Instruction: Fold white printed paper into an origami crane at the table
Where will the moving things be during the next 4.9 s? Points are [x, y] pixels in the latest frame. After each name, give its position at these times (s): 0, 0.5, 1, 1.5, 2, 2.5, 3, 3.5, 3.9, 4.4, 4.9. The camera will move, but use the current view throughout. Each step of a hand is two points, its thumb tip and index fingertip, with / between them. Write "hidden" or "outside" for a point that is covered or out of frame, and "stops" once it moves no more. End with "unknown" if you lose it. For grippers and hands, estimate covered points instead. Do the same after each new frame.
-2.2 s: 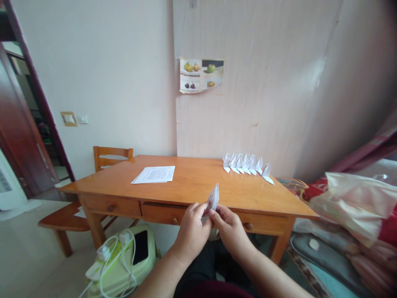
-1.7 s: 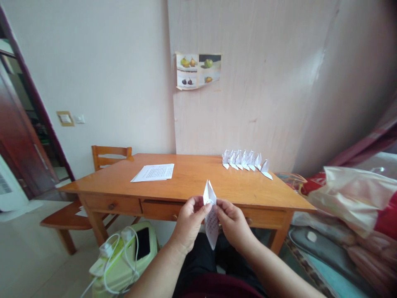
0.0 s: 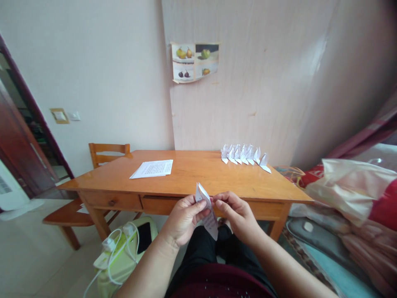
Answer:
folded white printed paper crane: [207, 211] [210, 214] [209, 213] [210, 212] [213, 211] [214, 209] [213, 209] [213, 214] [214, 218] [215, 220] [215, 212]
left hand: [208, 202]/[209, 199] [211, 203]/[211, 203] [213, 201]/[212, 203] [215, 200]/[215, 205] [218, 203]/[217, 208] [218, 204]/[215, 212] [218, 204]/[215, 213] [219, 204]/[219, 213] [220, 204]/[224, 214] [222, 207]/[225, 220] [220, 205]/[221, 216]
right hand: [218, 203]/[214, 202] [216, 204]/[216, 206] [216, 203]/[216, 205] [217, 202]/[216, 203] [218, 201]/[216, 204] [217, 199]/[217, 201] [219, 199]/[216, 201] [221, 199]/[218, 201] [221, 201]/[220, 204] [224, 206]/[224, 207] [223, 201]/[222, 203]

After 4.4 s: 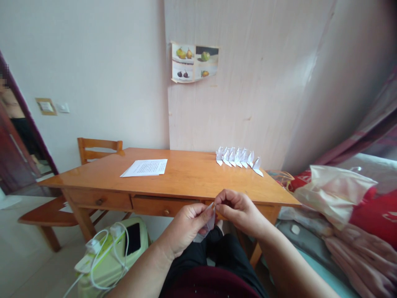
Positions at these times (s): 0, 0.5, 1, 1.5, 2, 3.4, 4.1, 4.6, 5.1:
folded white printed paper crane: [208, 222] [208, 214] [207, 207] [207, 207] [206, 218] [216, 220] stops
left hand: [215, 209]/[217, 222] [213, 206]/[214, 218] [211, 208]/[215, 208] [210, 206]/[210, 219] [212, 205]/[209, 222] [228, 214]/[224, 219] [228, 209]/[223, 215] [228, 209]/[223, 214] [226, 206]/[222, 215]
right hand: [217, 207]/[216, 209] [216, 202]/[215, 205] [212, 205]/[210, 207] [212, 204]/[209, 206] [214, 204]/[211, 210] [224, 201]/[224, 209] [222, 207]/[221, 211] [221, 205]/[221, 208] [221, 203]/[221, 208]

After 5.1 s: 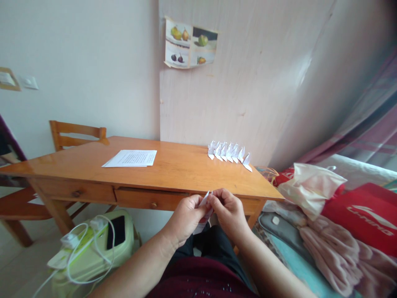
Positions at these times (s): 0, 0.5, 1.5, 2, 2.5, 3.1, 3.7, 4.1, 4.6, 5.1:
folded white printed paper crane: [204, 213] [204, 212] [204, 213] [200, 211] [205, 214] [205, 220] [202, 219] [204, 220] stops
left hand: [216, 200]/[211, 209] [215, 200]/[211, 210] [214, 203]/[212, 208] [201, 195]/[202, 196] [207, 203]/[204, 202] [199, 194]/[198, 197] [205, 207]/[205, 202] [206, 202]/[206, 203] [200, 197]/[204, 198] [204, 203]/[200, 206]
right hand: [211, 197]/[211, 201] [211, 196]/[211, 201] [217, 190]/[214, 199] [202, 212]/[200, 215] [206, 207]/[204, 214] [205, 214]/[206, 222] [203, 215]/[204, 222] [203, 214]/[206, 223] [204, 217]/[207, 226] [203, 217]/[207, 227]

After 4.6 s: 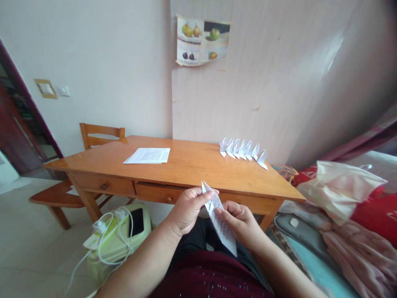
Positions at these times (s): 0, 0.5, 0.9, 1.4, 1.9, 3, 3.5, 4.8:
folded white printed paper crane: [218, 218] [218, 218] [218, 216] [217, 215] [221, 219] [221, 225] stops
left hand: [214, 193]/[218, 194] [218, 199]/[214, 201] [212, 192]/[215, 197] [211, 189]/[214, 195] [219, 196]/[221, 196] [215, 195]/[217, 199] [213, 194]/[214, 201] [215, 196]/[214, 202]
right hand: [219, 212]/[221, 221] [218, 212]/[221, 222] [218, 212]/[222, 221] [217, 212]/[220, 221] [220, 203]/[218, 212] [219, 205]/[218, 215] [218, 206]/[218, 217] [218, 202]/[216, 209]

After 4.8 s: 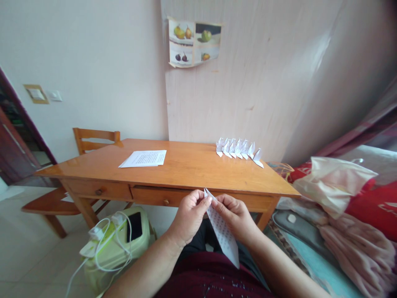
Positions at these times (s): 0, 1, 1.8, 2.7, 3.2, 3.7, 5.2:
folded white printed paper crane: [220, 227] [221, 228] [221, 228] [221, 230] [221, 228] [214, 223] [207, 207]
left hand: [212, 197]/[211, 203] [210, 197]/[208, 201] [209, 197]/[205, 201] [205, 195]/[202, 203] [204, 187]/[206, 194] [206, 191]/[203, 200] [207, 193]/[207, 195]

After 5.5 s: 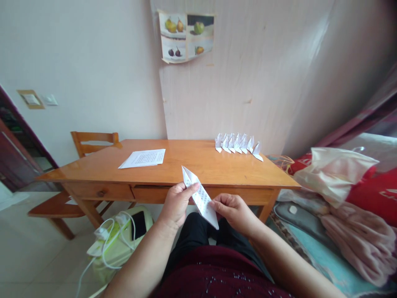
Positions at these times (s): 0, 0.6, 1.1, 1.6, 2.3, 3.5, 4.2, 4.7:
folded white printed paper crane: [200, 197] [203, 195] [195, 184] [204, 162] [211, 162] [212, 162] [210, 159] [211, 158]
left hand: [201, 185]/[199, 186] [203, 184]/[203, 187] [195, 174]/[192, 177] [203, 155]/[201, 158] [214, 154]/[212, 157] [211, 153]/[209, 157] stops
right hand: [212, 202]/[214, 212] [205, 201]/[202, 206] [204, 215]/[207, 220] [217, 176]/[219, 187] [215, 153]/[216, 158] [211, 152]/[213, 157] [212, 151]/[211, 152] [212, 152]/[210, 155]

